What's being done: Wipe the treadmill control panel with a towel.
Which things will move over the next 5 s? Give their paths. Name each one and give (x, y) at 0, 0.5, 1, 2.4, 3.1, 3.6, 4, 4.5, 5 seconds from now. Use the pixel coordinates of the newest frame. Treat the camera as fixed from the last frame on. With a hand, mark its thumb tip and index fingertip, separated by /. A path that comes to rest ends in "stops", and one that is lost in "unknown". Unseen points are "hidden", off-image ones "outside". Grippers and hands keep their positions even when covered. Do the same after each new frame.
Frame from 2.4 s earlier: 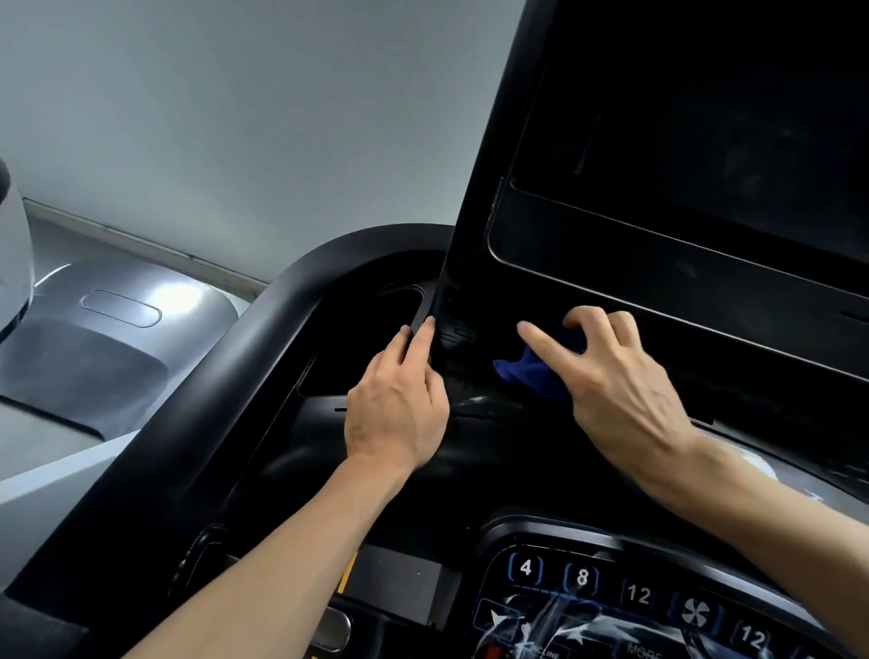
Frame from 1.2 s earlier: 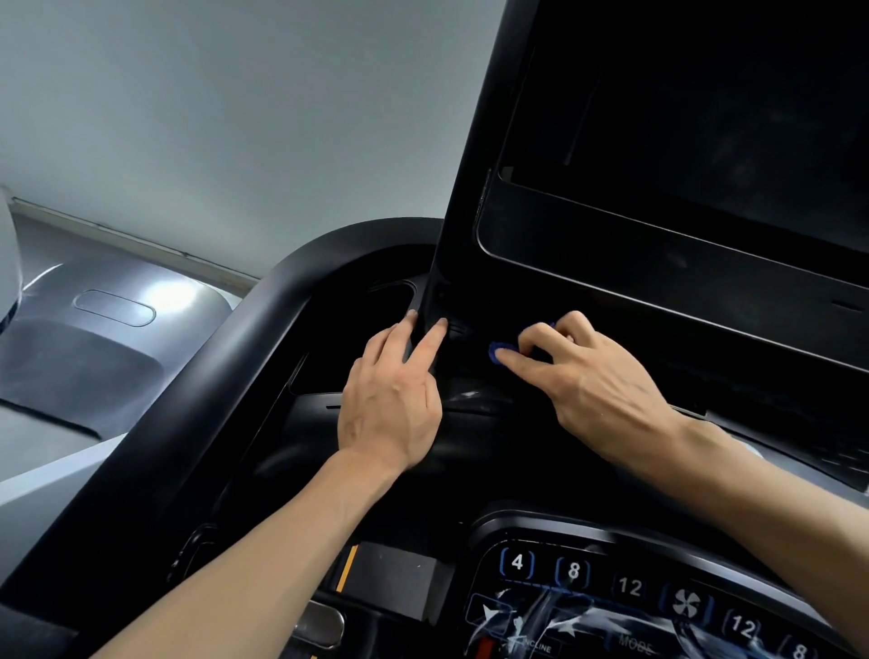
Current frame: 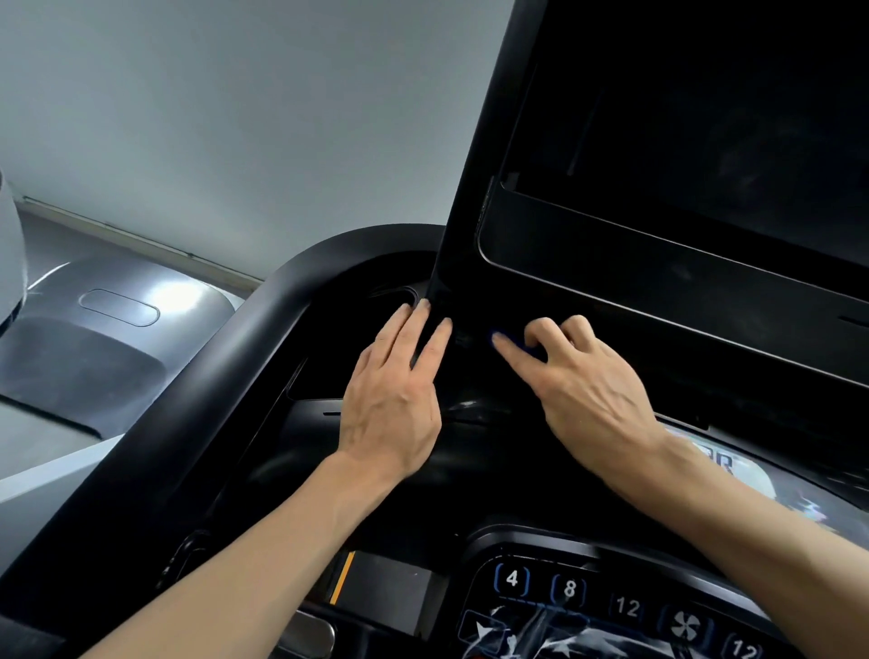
blue towel: (500, 336) (548, 346) hidden (522, 363) (560, 383) (589, 371) (580, 366) (571, 339) (569, 341)
left hand: (417, 373)/(439, 322) (441, 356)/(455, 309) (454, 357)/(456, 310) (505, 380)/(479, 322) (528, 492)/(500, 337) (580, 433)/(543, 349) (576, 451)/(543, 352) (568, 443)/(542, 352) (567, 442)/(541, 352)
right hand: (556, 373)/(513, 330) (608, 383)/(561, 338) (561, 379)/(523, 336) (565, 369)/(529, 355) (615, 393)/(574, 386) (616, 394)/(606, 363) (615, 371)/(604, 358) (601, 382)/(561, 324) (605, 381)/(561, 335)

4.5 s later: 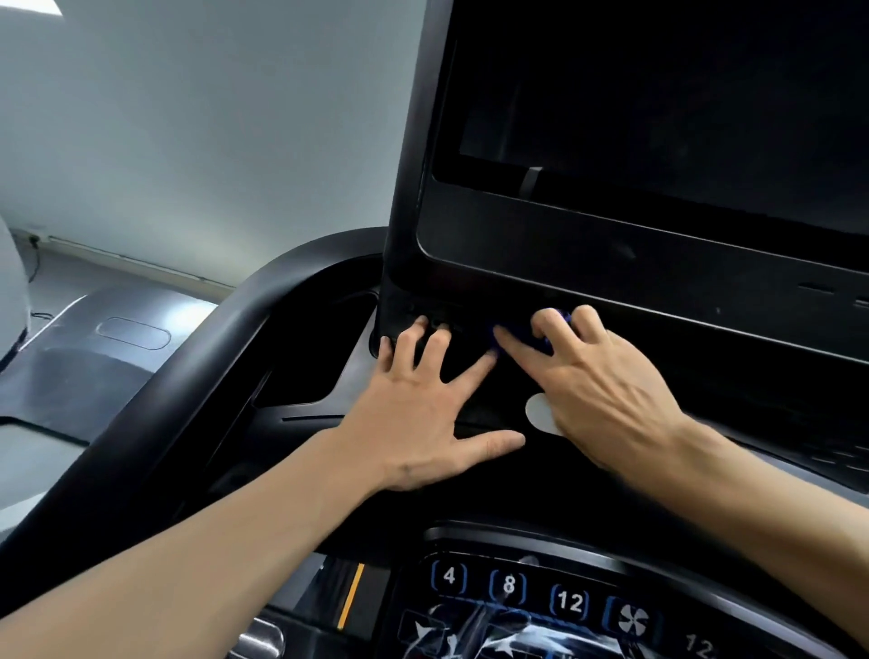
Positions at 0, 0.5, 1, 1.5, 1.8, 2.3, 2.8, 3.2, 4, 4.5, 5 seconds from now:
blue towel: (523, 329) (519, 331) (546, 335) (602, 368) (596, 368) (600, 376) (605, 384) (609, 392) (607, 400) (595, 394) (653, 410)
left hand: (514, 435)/(494, 344) (514, 434)/(493, 344) (533, 418)/(501, 345) (557, 463)/(525, 348) (557, 462)/(527, 345) (556, 462)/(525, 347) (558, 465)/(526, 348) (557, 465)/(527, 350) (558, 464)/(527, 349) (556, 466)/(526, 350) (604, 483)/(558, 354)
right hand: (556, 371)/(510, 314) (558, 370)/(511, 325) (571, 392)/(538, 330) (654, 412)/(587, 370) (609, 409)/(567, 366) (628, 401)/(566, 351) (636, 391)/(552, 361) (677, 419)/(594, 396) (701, 423)/(600, 395) (640, 412)/(578, 374) (722, 484)/(658, 416)

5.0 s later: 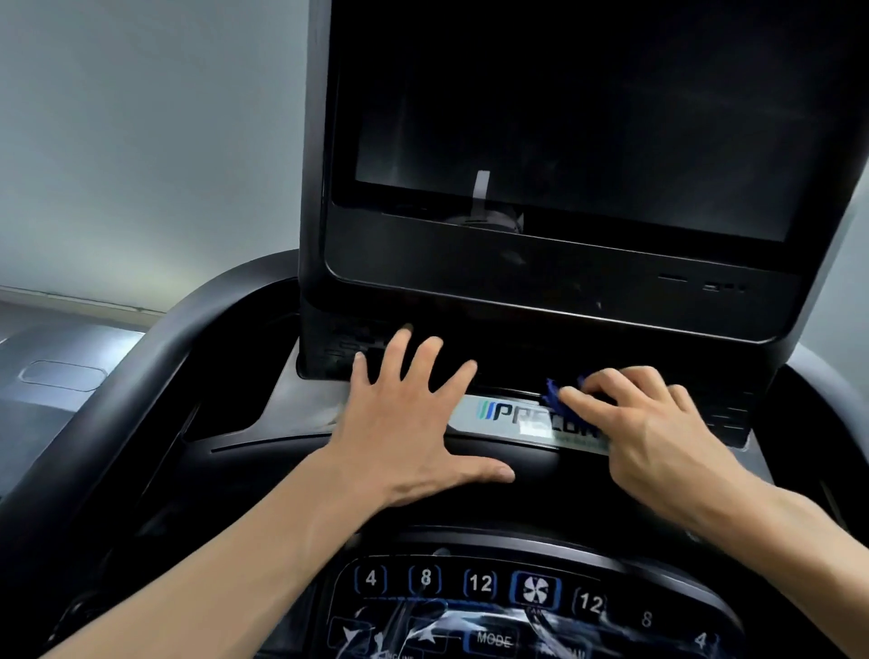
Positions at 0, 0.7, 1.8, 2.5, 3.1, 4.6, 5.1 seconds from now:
blue towel: (559, 398) (507, 372) (493, 351) (569, 367) (566, 384) (624, 415) (624, 425)
left hand: (509, 470)/(471, 356) (521, 476)/(472, 358) (519, 476)/(473, 359) (519, 477)/(473, 359) (538, 478)/(490, 370) (519, 462)/(510, 369) (499, 454)/(509, 372)
right hand: (619, 457)/(564, 402) (560, 382)/(525, 347) (542, 376)/(507, 335) (610, 402)/(578, 358) (600, 418)/(570, 383) (554, 419)/(578, 383) (562, 409)/(578, 408)

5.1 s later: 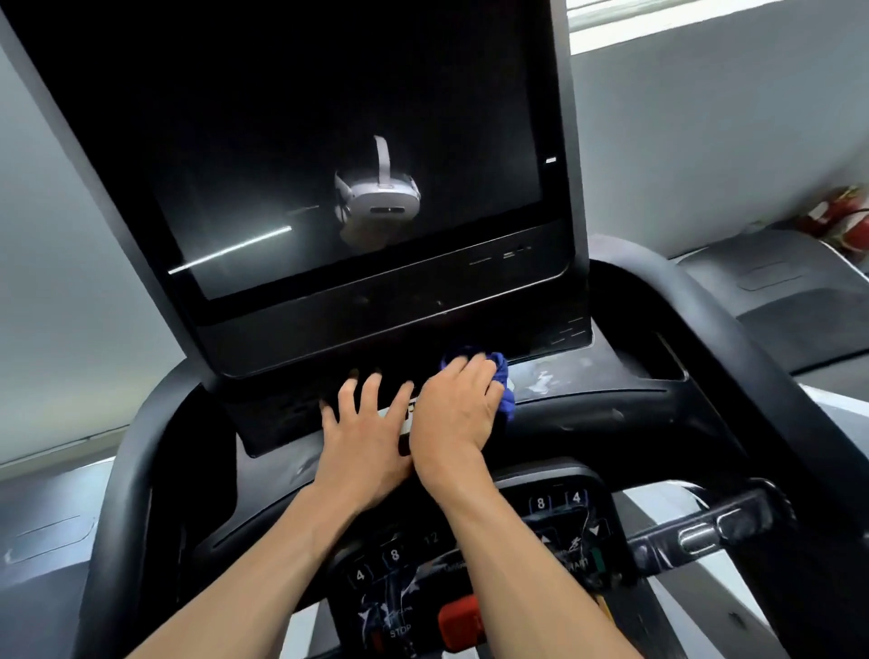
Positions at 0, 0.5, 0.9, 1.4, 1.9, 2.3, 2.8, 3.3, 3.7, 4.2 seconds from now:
blue towel: (496, 376) (508, 365) (530, 357) (515, 368) (437, 328) (469, 320) (445, 326) (524, 332) (576, 331) (575, 335)
left hand: (421, 439)/(405, 375) (423, 440)/(407, 374) (441, 441)/(404, 378) (419, 339)/(486, 252) (404, 324)/(442, 222) (363, 356)/(413, 236) (359, 360)/(426, 246) (448, 333)/(559, 249) (456, 339)/(568, 260) (463, 351)/(568, 267)
right hand: (447, 389)/(464, 378) (449, 363)/(480, 336) (480, 362)/(500, 332) (465, 351)/(499, 325) (416, 366)/(418, 315) (430, 359)/(457, 310) (398, 365)/(431, 324) (471, 343)/(505, 328) (539, 327)/(572, 304) (533, 326)/(563, 314)

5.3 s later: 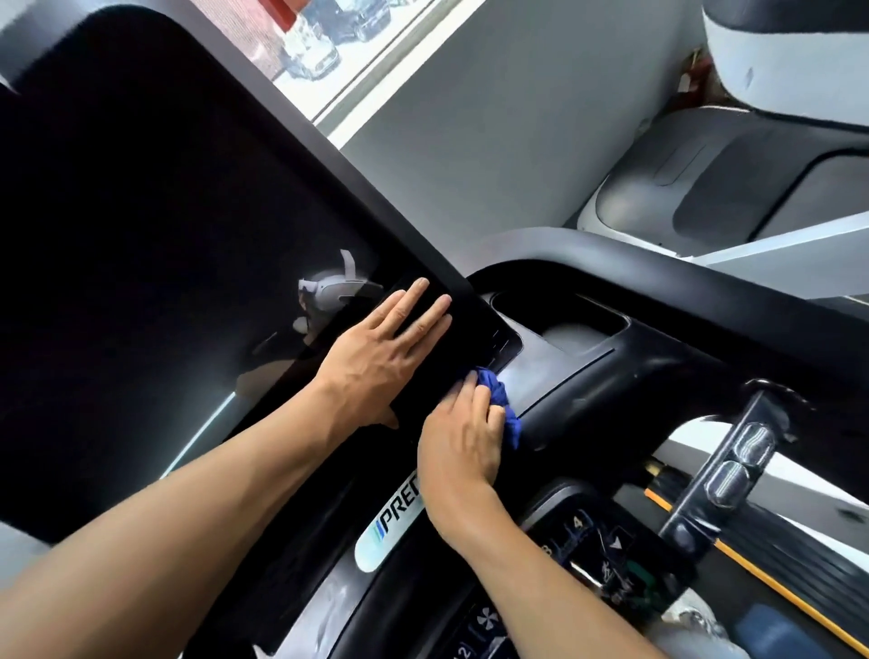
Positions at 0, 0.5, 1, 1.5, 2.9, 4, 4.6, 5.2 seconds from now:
blue towel: (500, 399) (509, 399) (487, 416) (493, 401) (484, 413) (437, 446) (457, 455) (546, 364)
left hand: (408, 417)/(443, 306) (403, 422)/(423, 335) (394, 426)/(424, 333) (393, 430)/(423, 334) (362, 439)/(368, 380) (273, 511)/(284, 455) (295, 527)/(312, 463) (380, 434)/(380, 371)
right hand: (446, 409)/(467, 374) (454, 406)/(474, 385) (433, 424)/(456, 395) (440, 405)/(454, 366) (447, 445)/(440, 417) (407, 492)/(399, 474) (425, 492)/(415, 458) (496, 389)/(496, 381)

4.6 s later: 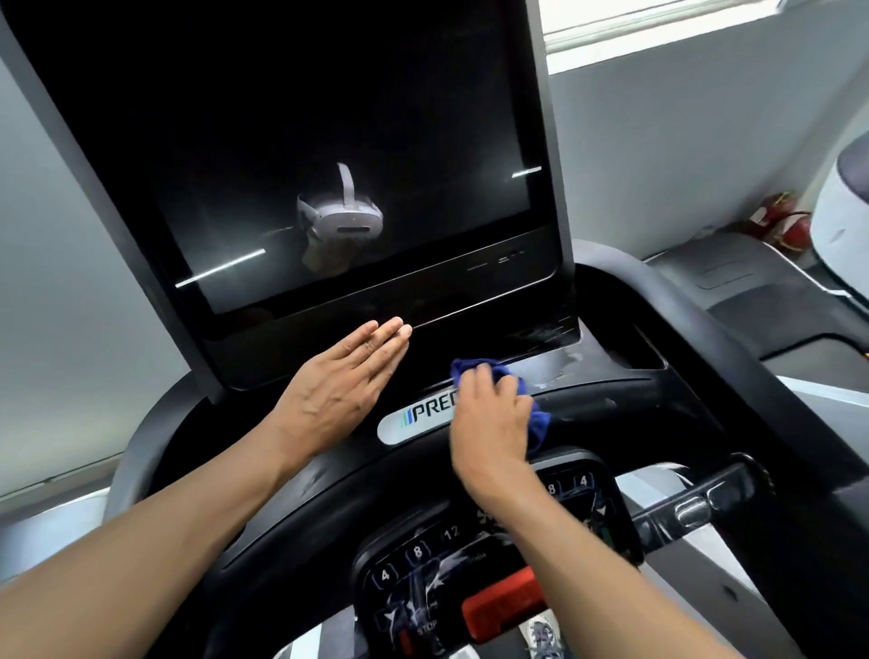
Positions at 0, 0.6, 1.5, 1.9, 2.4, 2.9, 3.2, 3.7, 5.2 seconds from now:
blue towel: (513, 389) (606, 360) (585, 366) (571, 378) (580, 361) (544, 383) (469, 399) (494, 387) (590, 352)
left hand: (376, 372)/(404, 332) (462, 340)/(494, 291) (498, 416)/(481, 360) (494, 416)/(479, 361) (496, 416)/(476, 363) (468, 443)/(441, 380) (468, 443)/(443, 384) (467, 438)/(443, 379) (564, 401)/(545, 345)
right hand: (476, 403)/(472, 376) (558, 358)/(555, 354) (611, 399)/(552, 379) (590, 413)/(545, 396) (596, 389)/(553, 356) (552, 407)/(529, 368) (484, 440)/(464, 395) (497, 425)/(484, 400) (593, 372)/(593, 346)

